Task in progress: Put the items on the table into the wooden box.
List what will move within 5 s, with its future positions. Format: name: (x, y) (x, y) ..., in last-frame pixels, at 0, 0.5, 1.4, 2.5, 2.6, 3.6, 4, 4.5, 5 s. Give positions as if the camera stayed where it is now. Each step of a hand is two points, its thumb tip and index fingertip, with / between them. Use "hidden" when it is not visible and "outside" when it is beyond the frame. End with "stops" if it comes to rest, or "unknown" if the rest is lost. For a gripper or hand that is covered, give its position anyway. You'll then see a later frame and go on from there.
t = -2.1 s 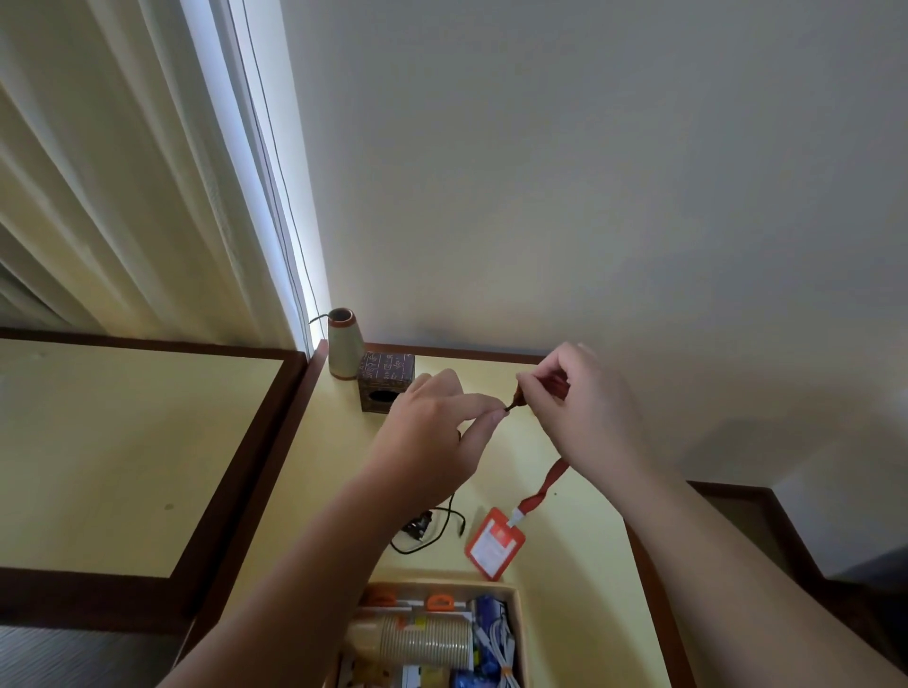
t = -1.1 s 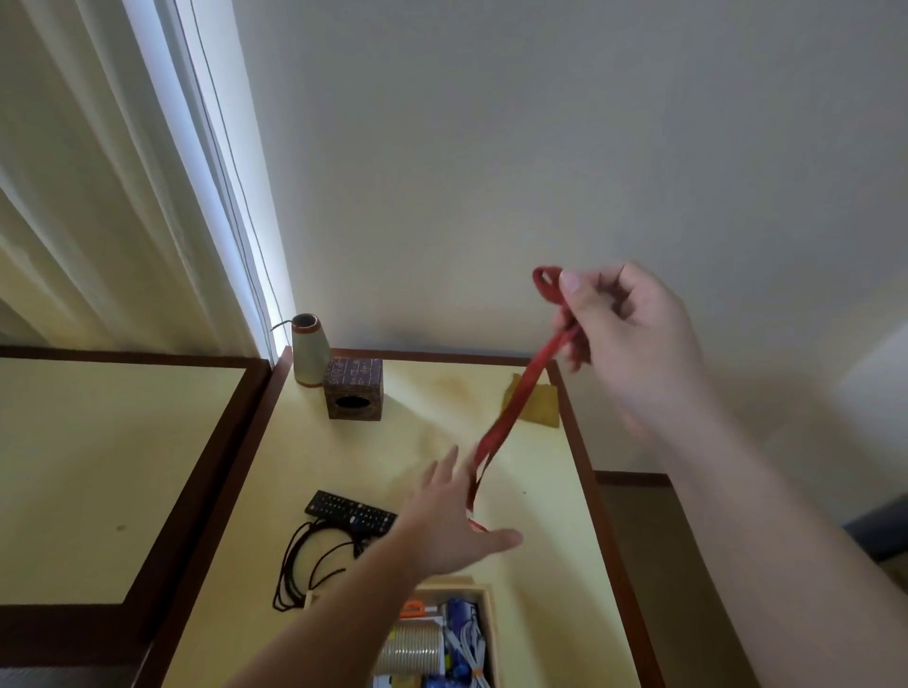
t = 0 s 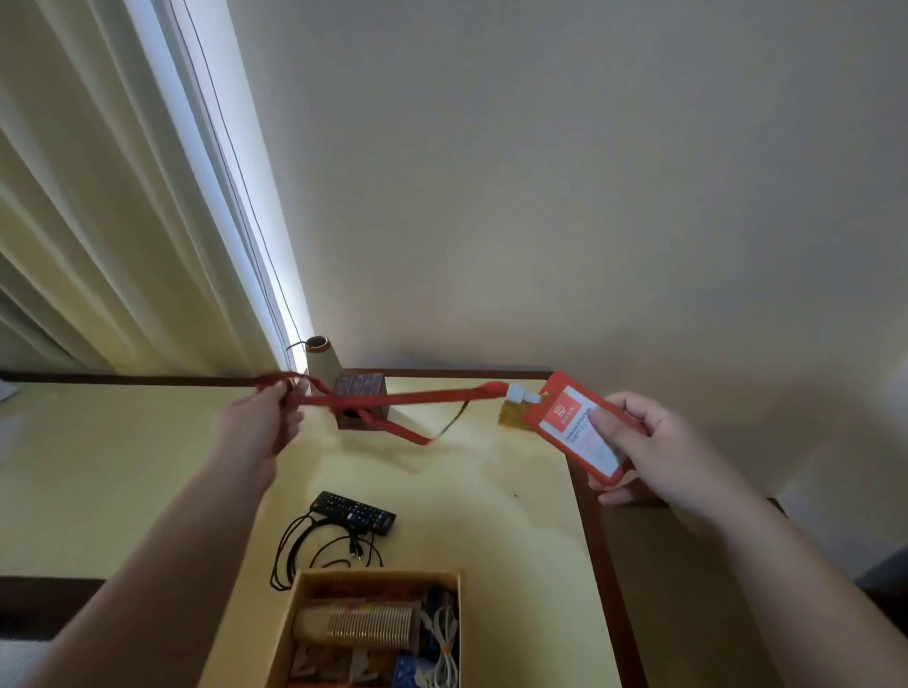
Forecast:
red ID badge with lanyard: (579, 428) (518, 335) (311, 442) (256, 575) (316, 502) (349, 617) (331, 649) (356, 586) (343, 631)
left hand: (294, 385)/(298, 401) (407, 363)/(433, 444) (331, 368)/(312, 359) (294, 493)/(277, 512) (304, 555)/(299, 583) (322, 642)/(335, 631) outside/(315, 623) (383, 674)/(375, 640) (307, 661)/(311, 668)
right hand: (588, 411)/(584, 424) (525, 298)/(531, 320) (261, 420)/(264, 425) (210, 584)/(233, 553) (297, 484)/(318, 475) (366, 591)/(358, 595) (345, 613)/(344, 628) (361, 554)/(358, 570) (353, 618)/(351, 611)

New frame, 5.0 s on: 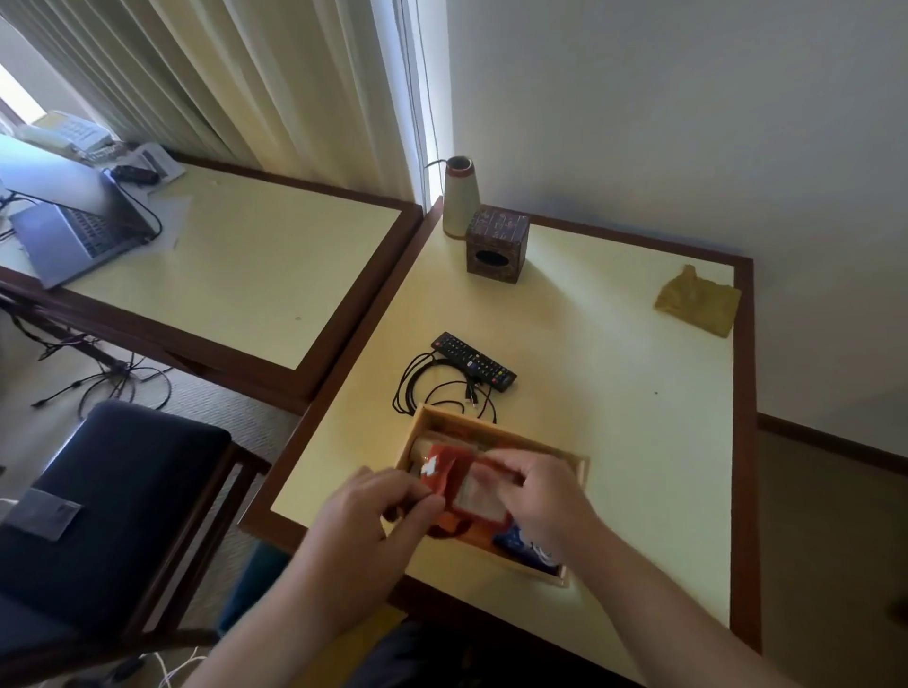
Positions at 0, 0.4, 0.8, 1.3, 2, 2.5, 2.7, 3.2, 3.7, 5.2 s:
red ID badge with lanyard: (470, 485) (445, 516) (455, 494) (460, 505) stops
black remote control: (474, 362) (474, 362) (474, 362) (474, 362) (474, 362) (469, 355) (472, 357) (482, 356) (487, 357) (482, 440)
stack of paper cups: (424, 451) (474, 464) (477, 453) (471, 457) (465, 458) (476, 472) (478, 472) (480, 473) (480, 471) (474, 466)
left hand: (438, 509)/(441, 517) (458, 469)/(444, 471) (462, 452)/(454, 440) (451, 499)/(445, 484) (456, 471)/(470, 432) (449, 473)/(462, 451) (448, 472)/(461, 449) (447, 465)/(463, 444) (448, 464)/(464, 441) (447, 473)/(461, 442)
right hand: (476, 470)/(472, 460) (465, 500)/(449, 489) (472, 482)/(465, 466) (467, 509)/(467, 494) (474, 469)/(477, 462) (484, 362)/(504, 337) (482, 380)/(500, 371) (518, 362)/(511, 364) (472, 363)/(496, 352) (523, 476)/(524, 438)

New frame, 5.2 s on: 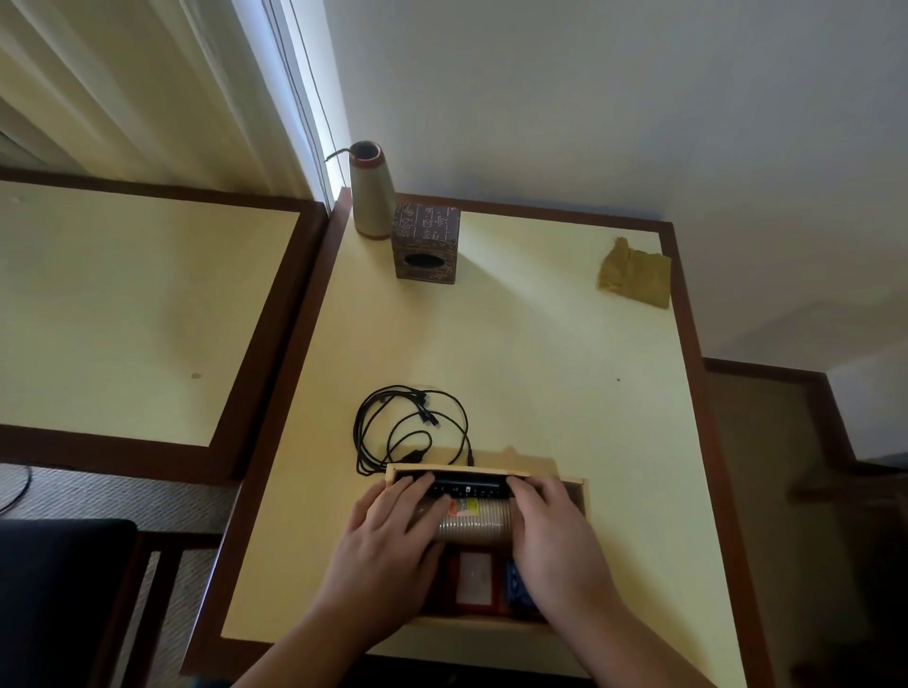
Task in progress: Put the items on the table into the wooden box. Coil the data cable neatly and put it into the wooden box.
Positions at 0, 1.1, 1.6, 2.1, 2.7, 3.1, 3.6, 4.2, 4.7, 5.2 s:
black multi-head data cable: (410, 427) (410, 427) (410, 427) (410, 427) (410, 427) (432, 391) (624, 291) hidden hidden hidden
left hand: (440, 546)/(445, 501) (435, 555)/(442, 503) (428, 545)/(436, 495) (434, 555)/(444, 499) (388, 417)/(334, 415) (396, 381)/(397, 399) (569, 203)/(578, 229) unknown
right hand: (522, 521)/(513, 477) (521, 487)/(516, 491) (468, 533)/(482, 495) (471, 525)/(478, 465) (542, 525)/(562, 463) (541, 523)/(569, 461) (584, 384)/(709, 257) unknown

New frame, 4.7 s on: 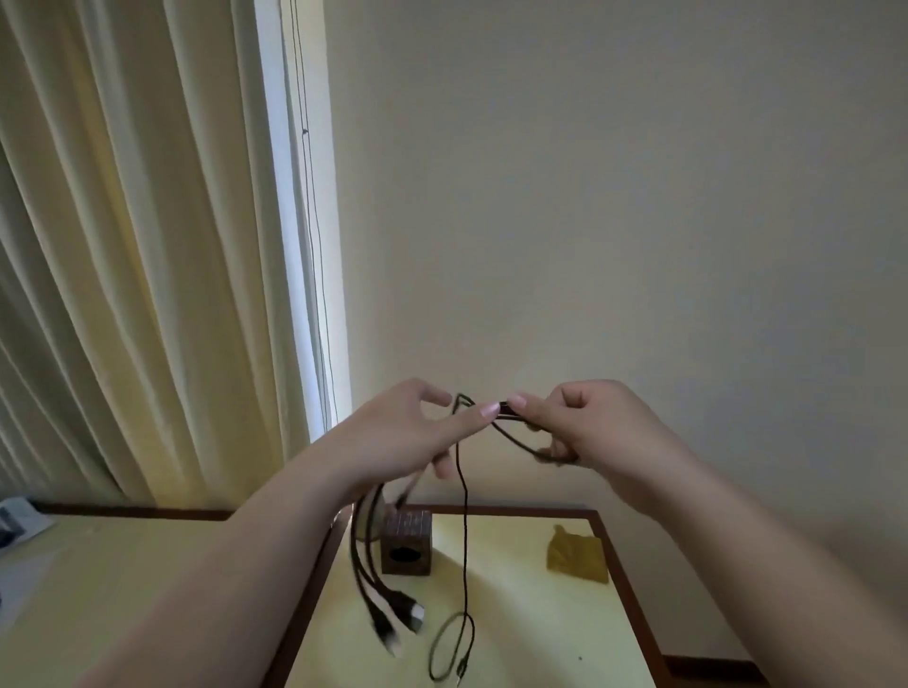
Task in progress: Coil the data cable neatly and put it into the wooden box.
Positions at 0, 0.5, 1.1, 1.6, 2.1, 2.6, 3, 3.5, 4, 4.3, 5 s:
black multi-head data cable: (465, 433) (509, 359) (539, 298) (535, 378) (560, 365) (521, 378) (539, 446) (478, 351) (484, 340) (510, 359) (476, 339)
left hand: (500, 396)/(461, 397) (435, 326)/(417, 358) (492, 331)/(468, 341) (403, 347)/(399, 373) (555, 338)/(547, 370) (458, 351)/(431, 387) (554, 342)/(568, 393) (463, 337)/(463, 370) (475, 355)/(482, 386) (496, 449)/(506, 482) (486, 285)/(470, 317)
right hand: (510, 400)/(536, 430) (572, 386)/(557, 381) (554, 272)/(551, 303) (668, 394)/(705, 433) (566, 336)/(577, 375) (619, 382)/(649, 419) (549, 351)/(563, 394) (560, 392)/(562, 423) (521, 274)/(487, 289) (551, 259)/(521, 268) (495, 383)/(461, 409)

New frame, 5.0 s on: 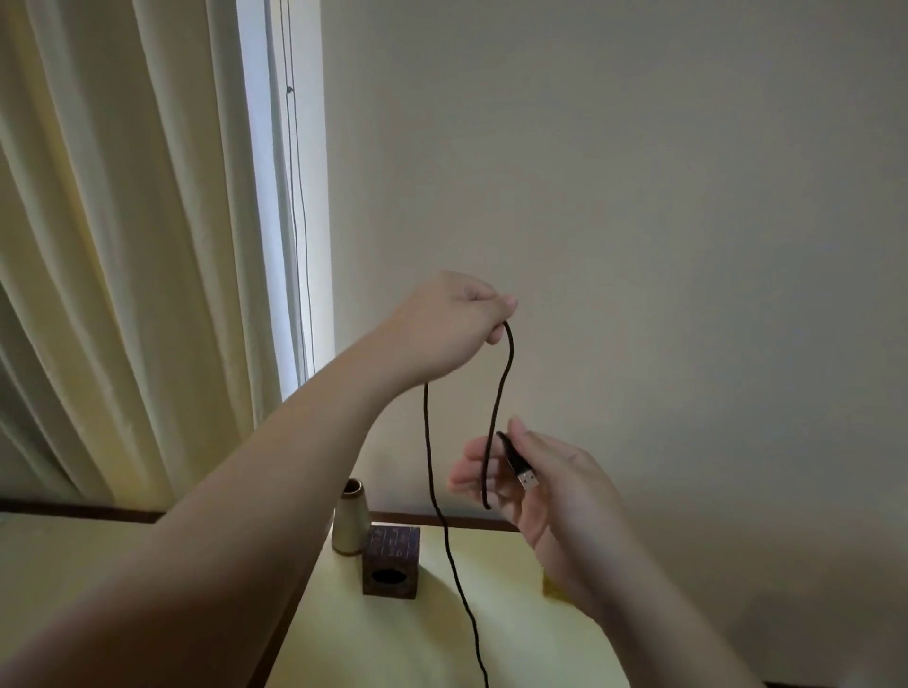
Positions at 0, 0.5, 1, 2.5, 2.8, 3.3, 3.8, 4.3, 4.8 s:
black multi-head data cable: (501, 383) (551, 402) (588, 457) (565, 491) (523, 519) (546, 434) (572, 424) (477, 560) (537, 437)
left hand: (508, 295)/(486, 338) (509, 483)/(502, 507) (550, 480)/(503, 534) (530, 462)/(468, 515) (514, 351)/(450, 387) (466, 446)/(448, 492) (500, 527)/(448, 589) (451, 431)/(401, 485) (467, 573)/(486, 644)
right hand: (514, 424)/(468, 458) (589, 331)/(571, 352) (605, 404)/(576, 422) (576, 439)/(544, 471) (534, 477)/(500, 535) (583, 401)/(566, 445) (595, 386)/(555, 399) (492, 508)/(469, 584) (559, 405)/(527, 424)

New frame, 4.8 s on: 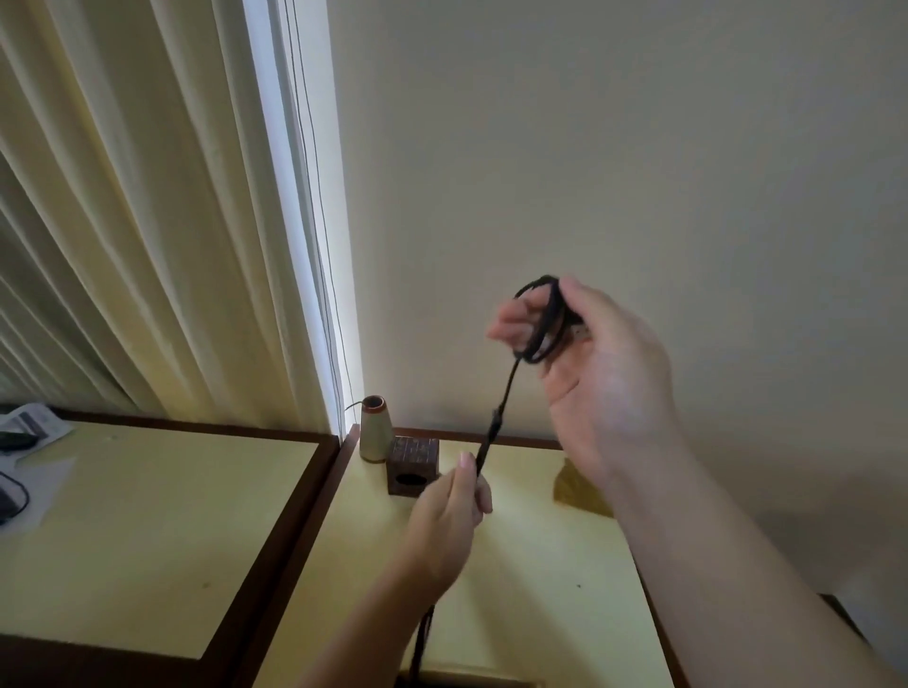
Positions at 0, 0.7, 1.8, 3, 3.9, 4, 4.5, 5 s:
black multi-head data cable: (539, 326) (494, 550) (463, 681) outside outside outside stops
left hand: (472, 453)/(488, 513) (442, 462)/(490, 521) (457, 650)/(463, 665) outside/(391, 687) outside outside outside outside
right hand: (559, 287)/(525, 304) (509, 493)/(492, 569) (489, 602)/(460, 666) outside outside outside outside outside

